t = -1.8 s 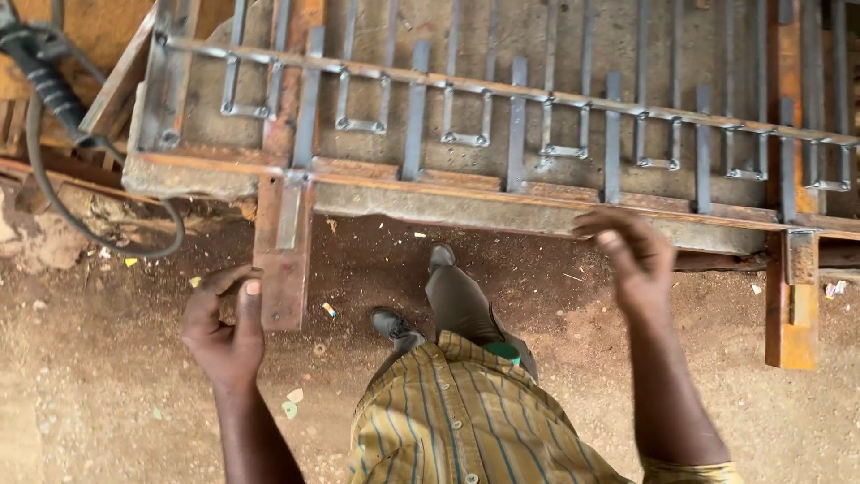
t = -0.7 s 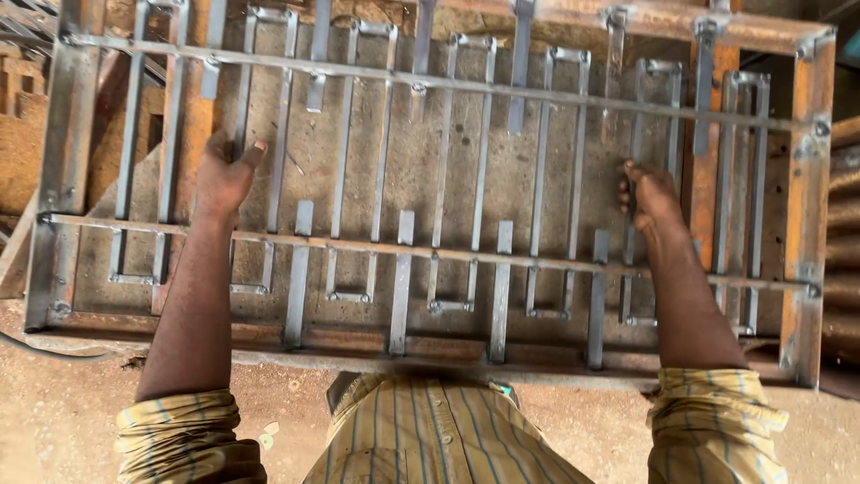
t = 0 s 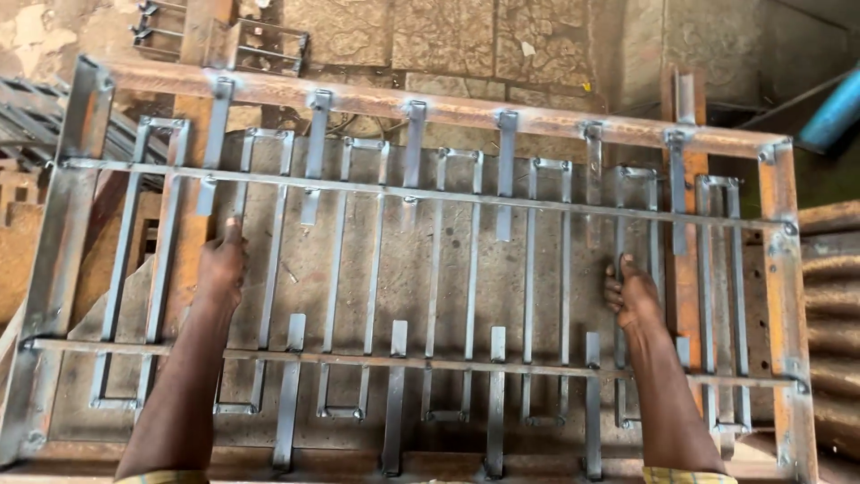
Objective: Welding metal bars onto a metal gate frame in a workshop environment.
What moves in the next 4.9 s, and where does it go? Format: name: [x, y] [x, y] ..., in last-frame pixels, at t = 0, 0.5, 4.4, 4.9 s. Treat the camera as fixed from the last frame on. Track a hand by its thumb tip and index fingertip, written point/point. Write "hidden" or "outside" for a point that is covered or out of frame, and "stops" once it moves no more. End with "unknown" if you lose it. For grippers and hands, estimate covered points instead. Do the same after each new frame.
metal gate frame with bars: [423, 276] [418, 280] [320, 74] [352, 104]
left hand: [234, 220]/[251, 244] [232, 222]/[243, 248] [413, 81]/outside [424, 74]/outside

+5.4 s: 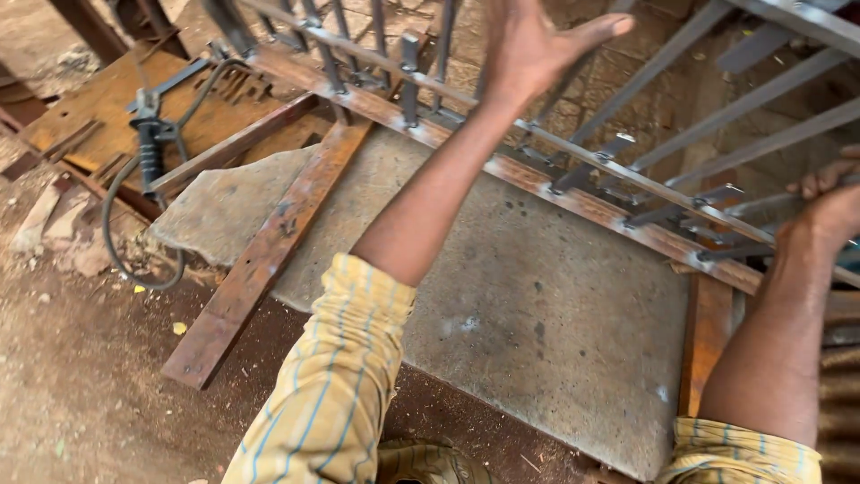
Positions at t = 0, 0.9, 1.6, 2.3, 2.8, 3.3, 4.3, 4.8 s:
metal gate frame with bars: [605, 108] [499, 157] [499, 109] [464, 166] [465, 180] [432, 239] [531, 254] [525, 258]
left hand: [624, 36]/outside [487, 129]/[464, 125] [550, 144]/[491, 110] [541, 231]/[486, 188] [360, 466]/[362, 443] outside [449, 230]/[431, 200] [439, 232]/[429, 242]

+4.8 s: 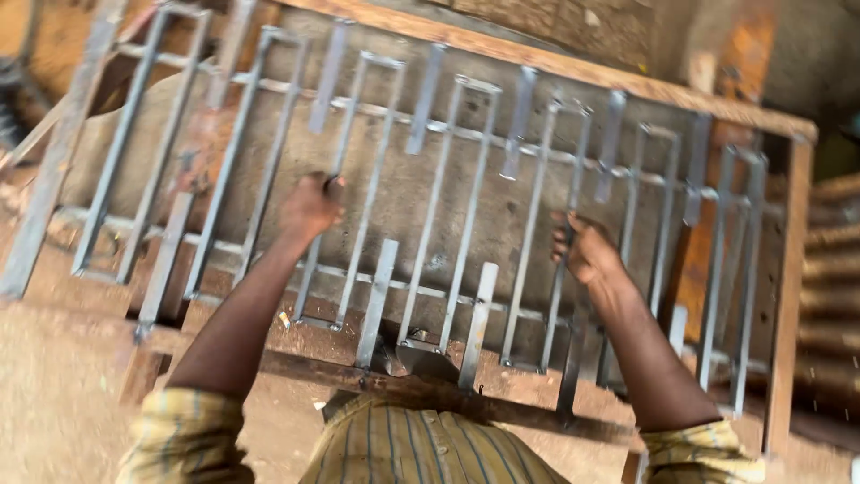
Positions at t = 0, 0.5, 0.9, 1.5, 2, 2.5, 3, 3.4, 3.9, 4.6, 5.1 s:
metal gate frame with bars: [430, 202] [416, 227] [414, 219] outside outside outside outside outside [527, 294] [498, 267] [432, 255]
rusty orange steel beam: [705, 229] [705, 229] [705, 229] [705, 229] [705, 229] [705, 229] [705, 229] [705, 229] [693, 373] [640, 373] [571, 342]
left hand: [345, 177]/[339, 186] [344, 180]/[338, 201] [336, 171]/[324, 174] [314, 419]/[318, 398] [269, 474]/[258, 444] outside/[250, 472] [392, 480]/[402, 438] [625, 330]/[596, 282] [612, 256]/[586, 245] [617, 230]/[601, 211] [552, 248]/[512, 212]
right hand: [572, 211]/[554, 218] [555, 207]/[546, 212] [561, 200]/[548, 196] [410, 421]/[425, 382] [334, 480]/[329, 447] [383, 426]/[375, 412] [512, 474]/[503, 475] outside/[606, 473] outside/[617, 472] outside outside

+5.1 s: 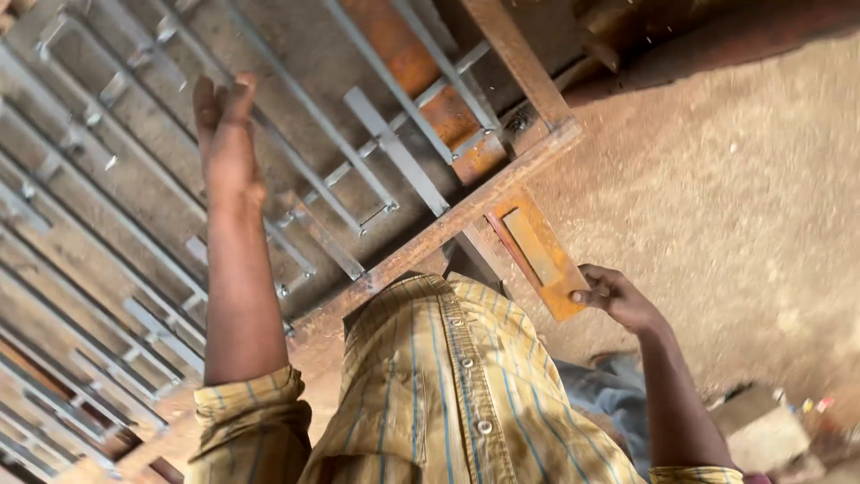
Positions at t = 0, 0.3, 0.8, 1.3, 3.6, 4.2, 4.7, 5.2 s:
metal gate frame with bars: [215, 195] outside stops
rusty orange steel beam: [464, 141] [229, 470] stops
left hand: [246, 88]/[206, 86] [246, 263]/[223, 242] outside outside outside outside outside outside
right hand: [575, 292]/[570, 273] [600, 209]/[590, 219] [435, 185]/[434, 185] [215, 473]/[222, 427] outside outside unknown

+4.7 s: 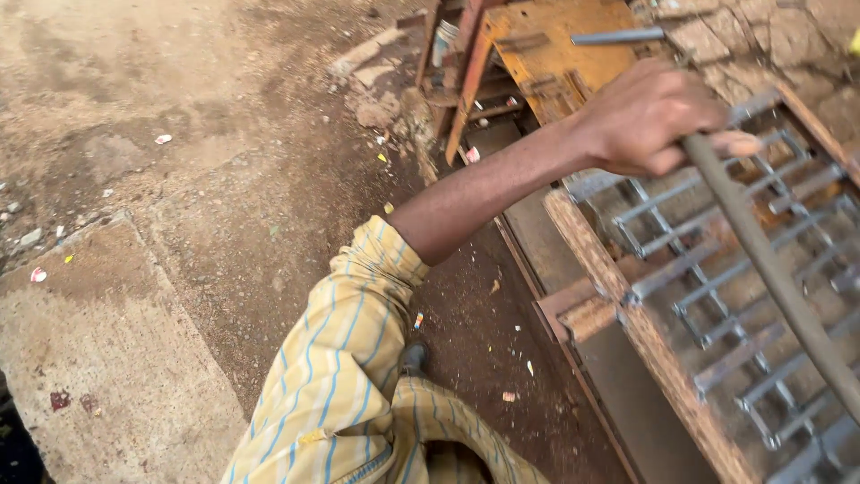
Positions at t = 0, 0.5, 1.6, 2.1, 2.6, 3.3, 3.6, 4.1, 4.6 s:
left hand: [722, 158]/[687, 162] outside [574, 382]/[591, 360] [557, 414]/[579, 396] [597, 412]/[631, 393] [655, 449]/[683, 426] [680, 450]/[706, 422] [694, 461]/[719, 430] [698, 457]/[725, 427]

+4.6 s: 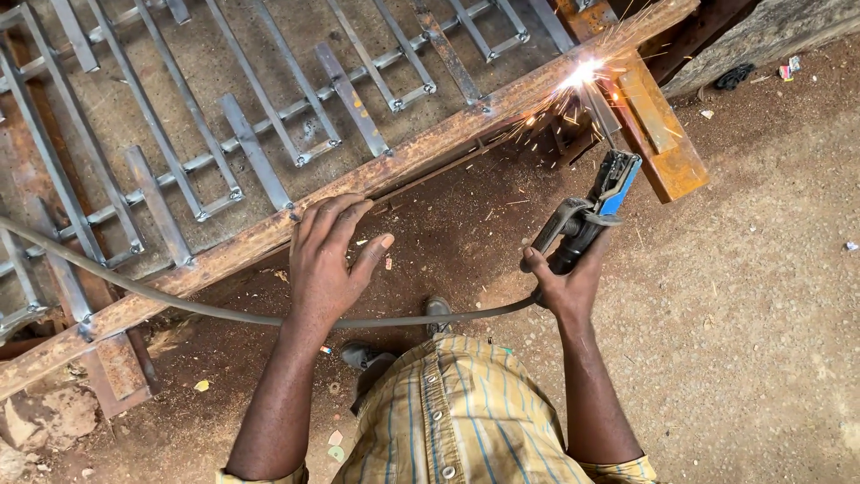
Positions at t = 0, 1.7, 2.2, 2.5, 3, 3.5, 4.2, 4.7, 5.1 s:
welding electrode holder with cable: [586, 222] hidden hidden hidden [171, 248] [161, 260] [106, 287] outside outside
left hand: [390, 243]/[366, 205] outside outside outside/[45, 453] [237, 395]/[208, 331] [236, 404]/[184, 334] [185, 420]/[152, 343] [84, 462]/[56, 379] [79, 457]/[49, 376]

